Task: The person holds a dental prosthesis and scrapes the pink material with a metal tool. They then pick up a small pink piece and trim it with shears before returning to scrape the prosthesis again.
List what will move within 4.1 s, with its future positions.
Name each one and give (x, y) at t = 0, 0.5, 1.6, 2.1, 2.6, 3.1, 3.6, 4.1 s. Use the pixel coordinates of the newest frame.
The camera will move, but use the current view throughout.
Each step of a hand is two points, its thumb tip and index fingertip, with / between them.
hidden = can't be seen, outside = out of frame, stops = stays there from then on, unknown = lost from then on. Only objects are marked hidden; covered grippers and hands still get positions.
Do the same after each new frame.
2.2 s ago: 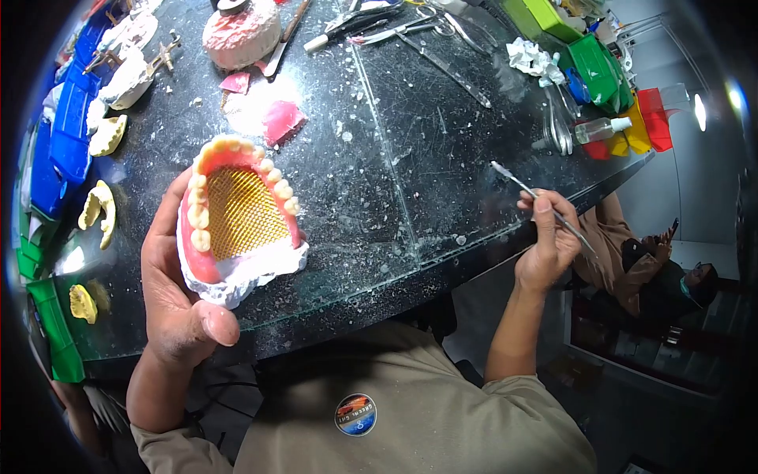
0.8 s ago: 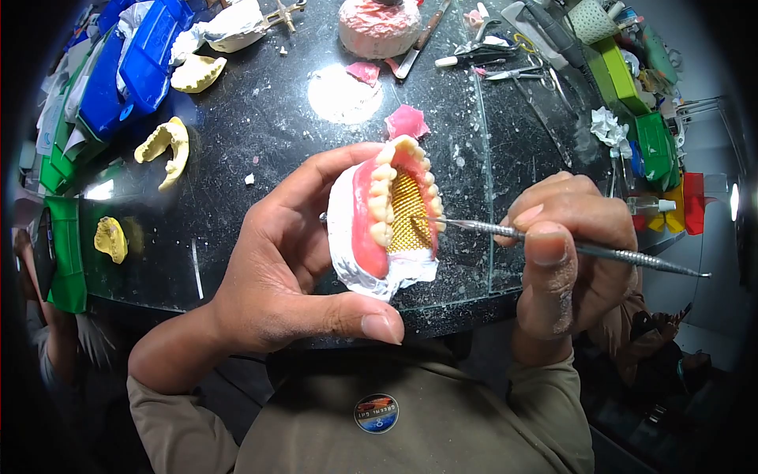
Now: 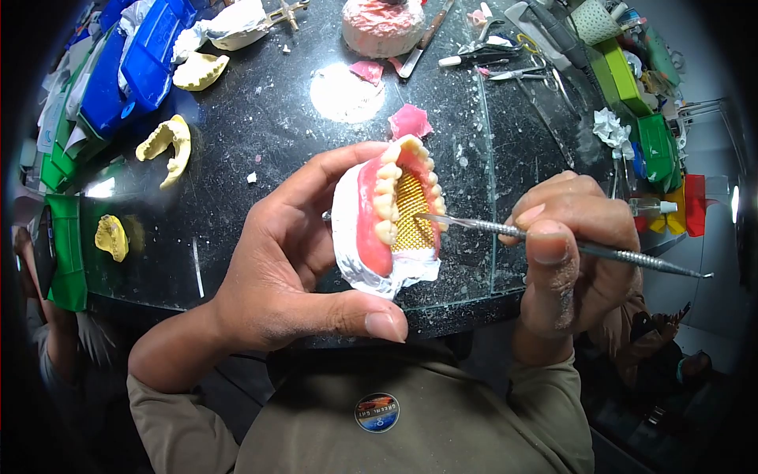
pink denture with gold mesh on white cast: (390, 216) (387, 214) (348, 161) (345, 160) (344, 158) (342, 156) (345, 157) (347, 161)
metal wax carving tool: (566, 244) (568, 242) (609, 216) (601, 223) (599, 228) (598, 234) stops
left hand: (412, 346)/(385, 147) (412, 338)/(383, 147) (313, 246)/(345, 115) (307, 265)/(343, 115) unknown
right hand: (532, 265)/(547, 219) (532, 272)/(547, 214) (645, 266)/(623, 201) (637, 285)/(617, 218) (630, 297)/(615, 232) (629, 302)/(616, 237) (630, 308)/(619, 232) (625, 305)/(616, 240)

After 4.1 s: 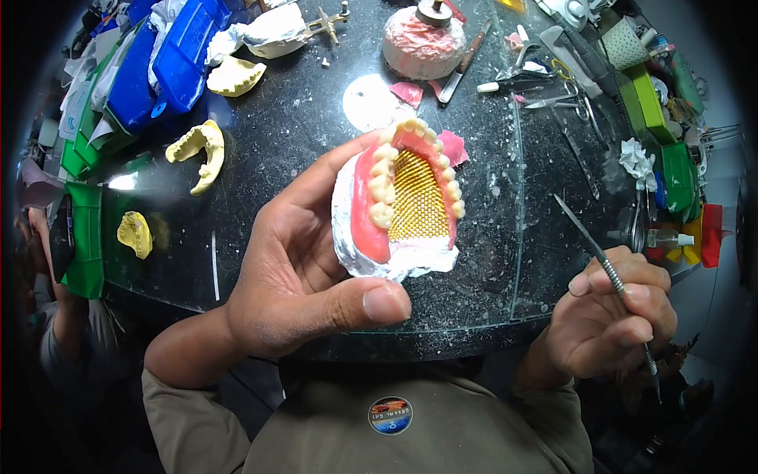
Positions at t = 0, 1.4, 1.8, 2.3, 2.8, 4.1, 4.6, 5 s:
pink denture with gold mesh on white cast: (399, 201) (401, 204) (398, 208) (400, 202) (403, 194) (415, 193) stops
left hand: (421, 305)/(390, 137) (360, 301)/(406, 143) (353, 302)/(414, 144) (354, 282)/(411, 153) (375, 271)/(410, 152) (417, 275)/(406, 149) (421, 275)/(407, 149) (424, 273)/(408, 146)

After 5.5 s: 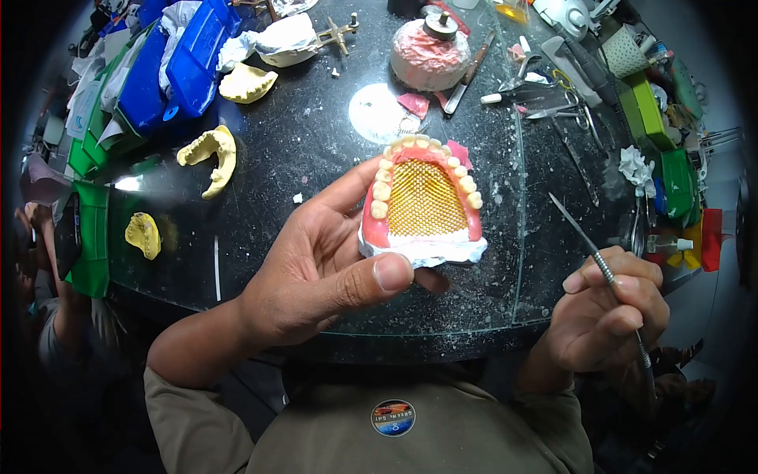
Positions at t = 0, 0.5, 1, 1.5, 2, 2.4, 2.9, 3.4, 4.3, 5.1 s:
pink denture with gold mesh on white cast: (423, 201) (389, 168) (350, 135) (361, 133) (364, 141) (375, 164) (359, 133) (364, 153) (335, 133) (335, 130)
metal wax carving tool: (611, 282) (625, 242) (617, 55) (659, 148) (665, 207) (620, 108) (520, 2) (580, 100) (614, 303) (642, 293)
crumpled white tissue: (635, 168) (635, 168) (635, 168) (635, 168) (640, 183) (627, 217) (637, 140) stops
small white nozzle bottle: hidden outside outside outside outside outside outside (626, 100) (609, 273) (645, 260)
left hand: (428, 266)/(419, 159) (349, 195)/(396, 147) (285, 132)/(355, 123) (294, 144)/(364, 127) (291, 150)/(360, 137) (299, 178)/(373, 160) (310, 158)/(364, 125) (296, 156)/(368, 142) (267, 159)/(334, 123) (269, 160)/(337, 128)
right hand: (628, 333)/(625, 274) (624, 230)/(595, 194) (604, 43)/(606, 42) (649, 151)/(656, 145) (648, 201)/(653, 189) (648, 228)/(649, 222) (512, 17)/outside (610, 113)/(619, 83) (615, 285)/(616, 269) (636, 269)/(652, 254)

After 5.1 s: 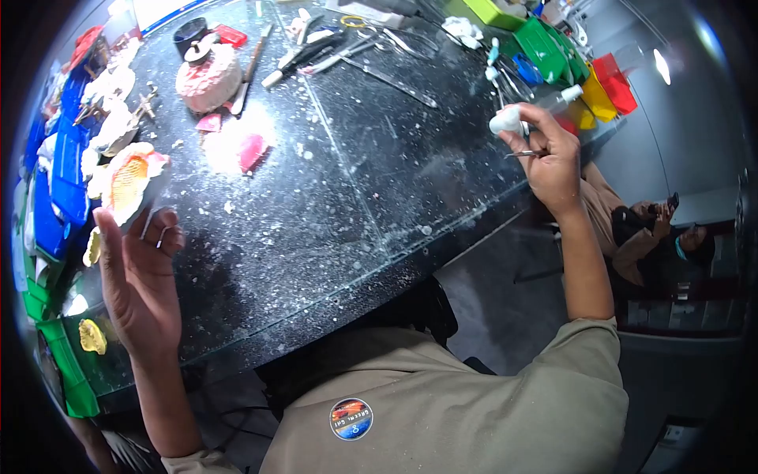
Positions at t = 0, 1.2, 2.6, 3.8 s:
pink denture with gold mesh on white cast: (128, 182) (126, 198) (193, 216) (192, 216)
metal wax carving tool: (529, 154) outside (521, 191) (488, 150)
small white nozzle bottle: (507, 121) (228, 0) outside hidden
left hand: (97, 223)/(134, 180) (88, 252)/(150, 172) (121, 254)/(184, 183) (126, 255)/(210, 187)
right hand: (507, 136)/(512, 110) (232, 5)/outside (504, 185)/(505, 176) (493, 145)/(476, 129)

